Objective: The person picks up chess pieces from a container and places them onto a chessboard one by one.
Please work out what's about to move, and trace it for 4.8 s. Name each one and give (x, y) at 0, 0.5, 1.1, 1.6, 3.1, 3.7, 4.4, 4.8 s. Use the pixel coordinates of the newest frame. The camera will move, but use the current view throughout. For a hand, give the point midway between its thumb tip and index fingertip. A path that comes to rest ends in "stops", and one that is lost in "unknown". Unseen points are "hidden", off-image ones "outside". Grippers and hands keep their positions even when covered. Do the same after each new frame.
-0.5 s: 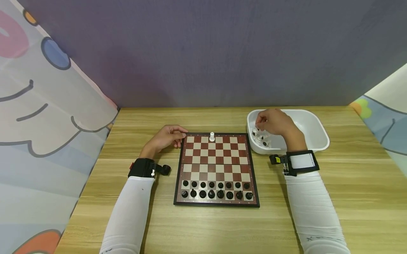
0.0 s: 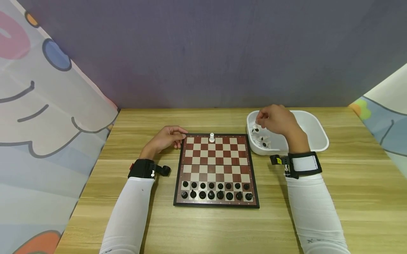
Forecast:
white chess bishop: (256, 125) (251, 122) (243, 124) hidden (226, 139) stops
right hand: (260, 121) (255, 118) (246, 120) unknown

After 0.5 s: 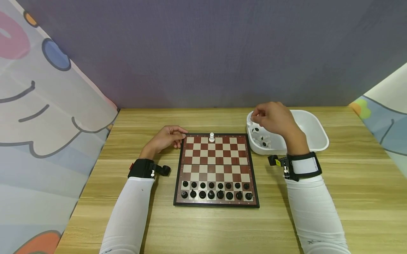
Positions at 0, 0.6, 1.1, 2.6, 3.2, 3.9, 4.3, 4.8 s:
white chess bishop: (251, 122) (243, 124) hidden (226, 139) stops
right hand: (255, 118) (246, 120) unknown

